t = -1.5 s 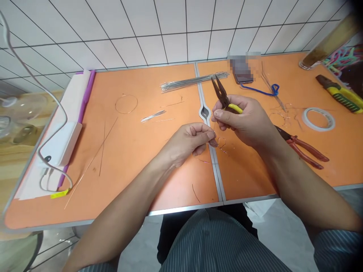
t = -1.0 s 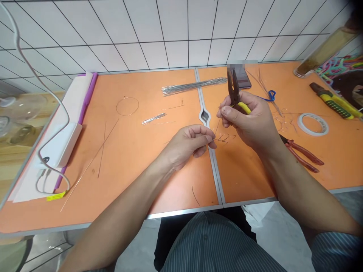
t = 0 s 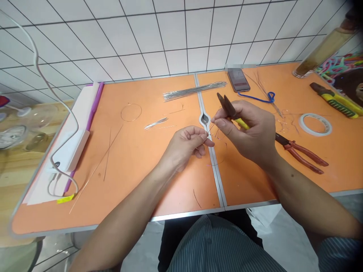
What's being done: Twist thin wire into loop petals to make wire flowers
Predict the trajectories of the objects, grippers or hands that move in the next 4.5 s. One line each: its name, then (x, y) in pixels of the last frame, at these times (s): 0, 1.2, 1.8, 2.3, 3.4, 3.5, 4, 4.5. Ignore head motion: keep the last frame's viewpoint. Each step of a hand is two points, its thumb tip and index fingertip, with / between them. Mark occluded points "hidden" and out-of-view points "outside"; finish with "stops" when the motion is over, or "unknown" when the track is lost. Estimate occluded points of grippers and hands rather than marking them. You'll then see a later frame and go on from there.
yellow-handled needle-nose pliers: (234, 116) (235, 125) (235, 122) (231, 108) (206, 131) (206, 131) (207, 132) (229, 110)
thin wire with loop petals: (213, 131) (197, 120) (206, 128) (204, 129) (188, 114) (188, 114) (188, 116) (198, 126)
left hand: (209, 134)/(207, 137) (194, 126)/(192, 122) (203, 134)/(205, 133) (201, 126)/(199, 130) (185, 114)/(184, 116) (185, 113)/(185, 116) (184, 113)/(184, 117) (197, 118)/(194, 124)
right hand: (216, 119)/(216, 121) (214, 125)/(213, 124) (216, 123)/(213, 125) (220, 114)/(216, 114) (203, 133)/(203, 137) (203, 133)/(203, 137) (204, 134)/(202, 136) (207, 121)/(214, 115)

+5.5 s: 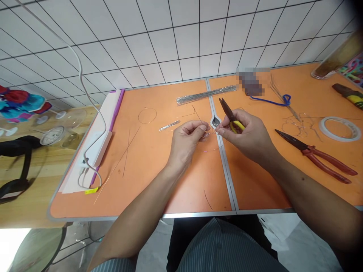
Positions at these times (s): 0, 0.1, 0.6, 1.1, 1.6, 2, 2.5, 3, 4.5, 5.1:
yellow-handled needle-nose pliers: (233, 120) (231, 121) (214, 135) (213, 135) (212, 135) (211, 135) (211, 135) stops
thin wire with loop petals: (210, 131) (209, 132) (200, 125) stops
left hand: (208, 124)/(208, 126) (207, 124)/(207, 125) (201, 121)/(201, 122) (195, 116)/(194, 119) (194, 117)/(195, 119) (194, 117)/(195, 119) (195, 117)/(195, 119) (196, 117)/(196, 120) (198, 115)/(196, 122) (198, 116)/(197, 124)
right hand: (216, 128)/(222, 127) (217, 129)/(222, 128) (213, 137)/(217, 149) (210, 137)/(218, 148) (209, 137)/(215, 148) (209, 137)/(213, 148) (209, 137)/(214, 148) (210, 137)/(214, 149) (213, 135)/(218, 144) (214, 136)/(220, 145)

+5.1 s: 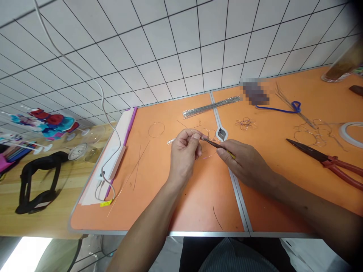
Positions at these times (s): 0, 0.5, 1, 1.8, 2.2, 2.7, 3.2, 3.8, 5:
yellow-handled needle-nose pliers: (219, 147) (218, 149) (239, 136) (234, 132) (219, 149) (217, 148) stops
thin wire with loop petals: (204, 138) (203, 138) (212, 143) (208, 144) (201, 138) (203, 139) (202, 140) stops
right hand: (218, 149)/(226, 158) (217, 151)/(223, 159) (223, 141)/(226, 139) (227, 135)/(227, 142) (216, 151)/(225, 161) (215, 150)/(226, 162) (215, 149)/(224, 163) stops

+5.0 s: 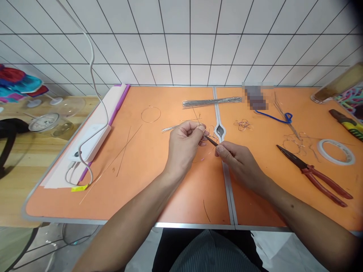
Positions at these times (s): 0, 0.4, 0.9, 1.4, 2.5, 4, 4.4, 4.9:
right hand: (216, 146)/(221, 160) (216, 146)/(222, 161) (216, 144)/(217, 158) stops

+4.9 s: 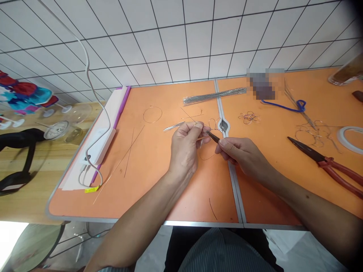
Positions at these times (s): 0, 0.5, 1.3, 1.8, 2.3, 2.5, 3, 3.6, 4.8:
yellow-handled needle-nose pliers: (220, 142) (220, 142) (220, 142) (219, 141) (219, 141) (219, 141) (218, 141) (218, 141) (250, 122)
thin wire with loop petals: (207, 133) (207, 134) (207, 134) (207, 133) (207, 133) (206, 132) (205, 132) (205, 132) (220, 141)
left hand: (204, 121)/(203, 129) (204, 122)/(203, 130) (205, 122)/(204, 130) (204, 122)/(203, 129) (205, 122)/(205, 130) (202, 120)/(202, 127) (203, 120)/(203, 127) (204, 120)/(202, 127) (220, 128)/(216, 132)
right hand: (217, 140)/(218, 156) (218, 141)/(220, 158) (219, 140)/(222, 158) (218, 139)/(218, 156) (217, 139)/(218, 156) (217, 140)/(216, 155) (216, 139)/(216, 155) (217, 139)/(215, 155) (232, 127)/(237, 130)

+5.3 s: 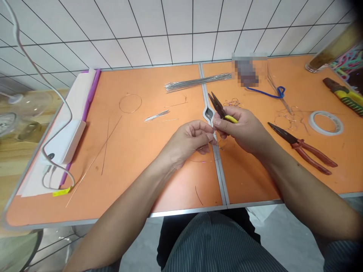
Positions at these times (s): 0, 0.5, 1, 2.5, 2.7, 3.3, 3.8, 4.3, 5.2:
yellow-handled needle-nose pliers: (223, 113) (242, 101) (244, 104) (250, 108) (244, 109) (255, 108) (238, 110) (217, 121) (214, 120)
thin wire with loop petals: (216, 141) (223, 126) (223, 125) (210, 123) (208, 120) (211, 118) (195, 111) (185, 106) (196, 116)
left hand: (218, 134)/(214, 134) (202, 121)/(200, 122) (219, 124)/(222, 130) (210, 122)/(208, 128) (207, 117)/(204, 124) (210, 119)/(209, 123) (195, 106)/(191, 112) (188, 102)/(184, 108) (201, 112)/(200, 115)
right hand: (212, 121)/(217, 125) (225, 105)/(230, 111) (229, 105)/(232, 112) (227, 112)/(232, 111) (224, 113)/(225, 107) (232, 108)/(232, 108) (226, 111)/(221, 104) (213, 123)/(208, 119) (213, 122)/(215, 121)

